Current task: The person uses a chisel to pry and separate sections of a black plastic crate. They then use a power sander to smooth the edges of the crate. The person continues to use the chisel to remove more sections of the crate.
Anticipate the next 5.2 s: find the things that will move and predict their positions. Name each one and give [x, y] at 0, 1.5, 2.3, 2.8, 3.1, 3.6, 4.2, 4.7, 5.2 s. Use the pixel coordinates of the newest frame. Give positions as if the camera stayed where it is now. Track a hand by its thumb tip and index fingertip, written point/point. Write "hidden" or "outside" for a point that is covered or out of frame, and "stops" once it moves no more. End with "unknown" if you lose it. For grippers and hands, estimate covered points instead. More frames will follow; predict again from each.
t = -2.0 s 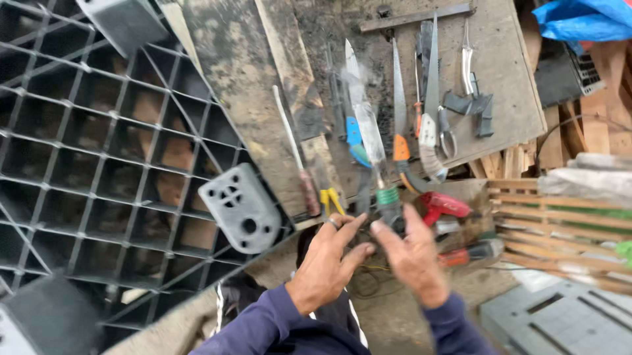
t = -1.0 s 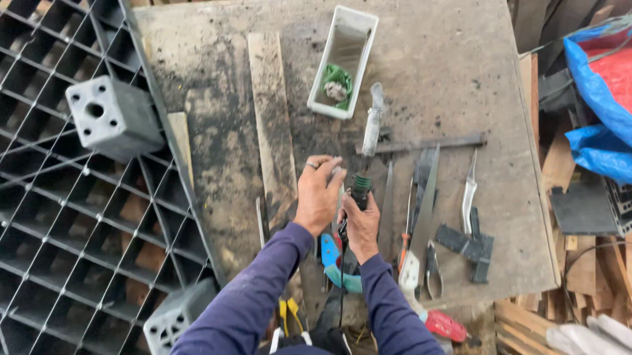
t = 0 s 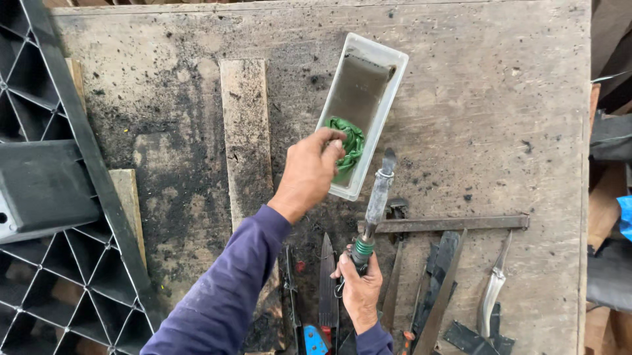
soldering iron with green collar and flat blade tip: [365, 243] outside outside outside outside outside outside outside outside
small grey wadded rag: [337, 147] outside outside outside outside outside outside outside outside
left hand: [339, 142]/[340, 138] outside outside outside outside outside outside outside outside
right hand: [344, 258]/[350, 247] outside outside outside outside outside outside outside outside

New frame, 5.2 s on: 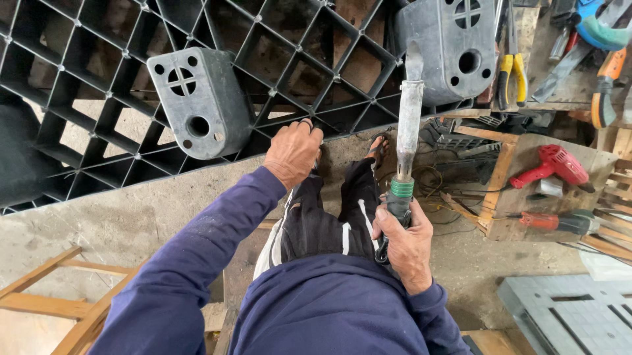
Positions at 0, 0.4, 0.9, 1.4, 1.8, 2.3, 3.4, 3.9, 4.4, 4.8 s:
soldering iron with green collar and flat blade tip: [402, 182] [398, 183] [401, 181] [395, 181] [392, 174] [403, 186] outside outside outside outside
small grey wadded rag: [313, 136] [312, 135] [311, 133] [302, 135] [301, 156] [312, 140] outside hidden hidden hidden
left hand: [314, 144]/[312, 140] [314, 146]/[312, 140] [313, 142]/[308, 135] [295, 147]/[297, 140] [294, 159]/[302, 156] [305, 148]/[313, 142] outside outside outside [550, 239]/[560, 218]
right hand: [382, 211]/[384, 199] [377, 212]/[379, 199] [381, 210]/[383, 198] [375, 210]/[378, 197] [371, 205]/[372, 192] [392, 212]/[394, 202] outside outside outside [535, 219]/[544, 212]

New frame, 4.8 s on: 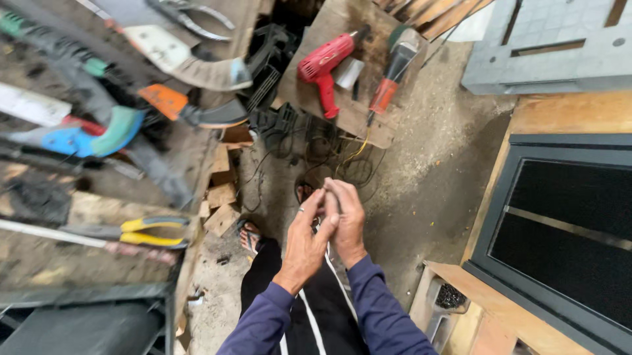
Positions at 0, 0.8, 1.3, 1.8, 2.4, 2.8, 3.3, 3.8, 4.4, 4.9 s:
orange and grey angle grinder with green disc: [394, 71] [434, 98] [419, 192] [320, 310] outside outside outside outside outside outside
left hand: [335, 218]/[323, 192] [407, 172]/[398, 160] [401, 211]/[383, 198] [337, 288]/[322, 268] outside outside outside outside outside [268, 352]/[265, 330]
right hand: [329, 198]/[326, 185] [409, 105]/[414, 108] [389, 209]/[393, 200] [340, 293]/[325, 263] outside outside outside outside outside outside/[268, 325]

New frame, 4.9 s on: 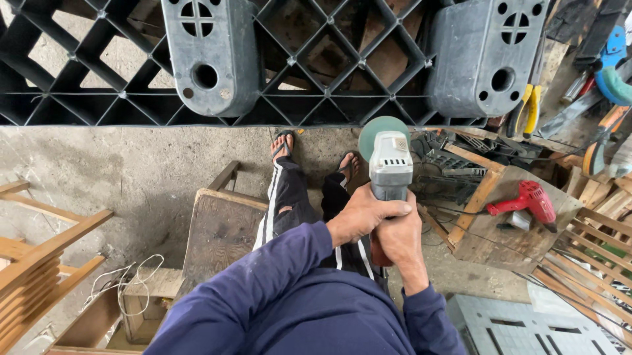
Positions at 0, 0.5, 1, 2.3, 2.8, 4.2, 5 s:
orange and grey angle grinder with green disc: [390, 187] [313, 189] [355, 180] [322, 189] [369, 180] [349, 182] [460, 226]
left hand: [404, 207]/[401, 192] [336, 199]/[334, 189] [376, 196]/[373, 186] [344, 203]/[341, 191] [387, 199]/[385, 187] [370, 198]/[367, 189] [454, 264]/[438, 222]
right hand: [375, 210]/[395, 190] [310, 214]/[325, 184] [347, 205]/[366, 179] [317, 212]/[334, 184] [359, 205]/[379, 181] [343, 207]/[361, 180] [440, 231]/[448, 219]

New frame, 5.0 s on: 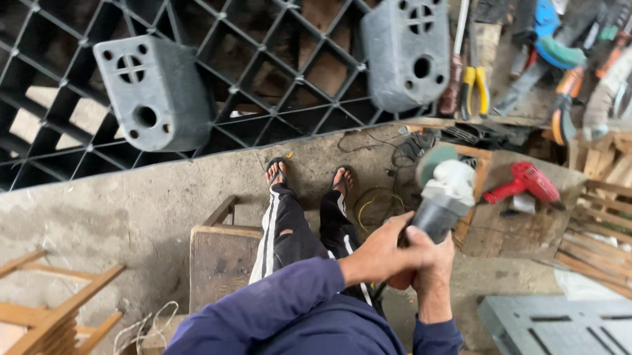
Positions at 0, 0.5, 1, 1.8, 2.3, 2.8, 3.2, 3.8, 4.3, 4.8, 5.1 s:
orange and grey angle grinder with green disc: [433, 217] [447, 227] [416, 251] [416, 216] [421, 197] [453, 186] [455, 186] [458, 185] [464, 185] [494, 175] [504, 239]
left hand: [428, 256]/[413, 217] [383, 274]/[418, 250] [393, 296]/[428, 272] [501, 257]/[480, 238] [506, 226]/[482, 208] [531, 214]/[512, 195] [533, 213]/[513, 195] [536, 212]/[514, 195] [540, 212]/[516, 196] [535, 226]/[544, 199] [499, 239]/[502, 221]
right hand: [417, 226]/[425, 212] [462, 247]/[457, 227] [440, 266]/[431, 260] [475, 239]/[478, 239] [479, 210]/[479, 214] [508, 195]/[507, 200] [511, 193]/[517, 199] [512, 192]/[523, 198] [515, 193]/[523, 198] [528, 187]/[527, 186] [491, 212]/[497, 209]

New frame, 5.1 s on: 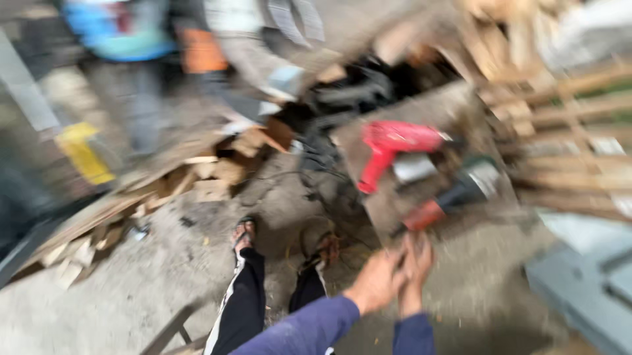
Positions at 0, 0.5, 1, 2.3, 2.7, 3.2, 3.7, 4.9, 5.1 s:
soldering iron with green collar and flat blade tip: hidden outside outside [197, 173] [130, 280] [86, 322] [65, 328] [35, 340] [53, 328]
left hand: [408, 274]/[405, 246] [314, 270]/[305, 224] [270, 139]/[271, 97] [171, 194]/[189, 190] [23, 282]/[25, 273] [12, 225]/[1, 208] [39, 224]/[30, 203] [23, 222]/[18, 210] [29, 225]/[26, 213]
right hand: [408, 238]/[417, 230] [329, 205]/[328, 191] [320, 2]/outside [204, 205]/[216, 185] [149, 307]/[157, 270] [106, 342]/[126, 314] [87, 345]/[103, 326] outside/[69, 340] [66, 350]/[82, 337]

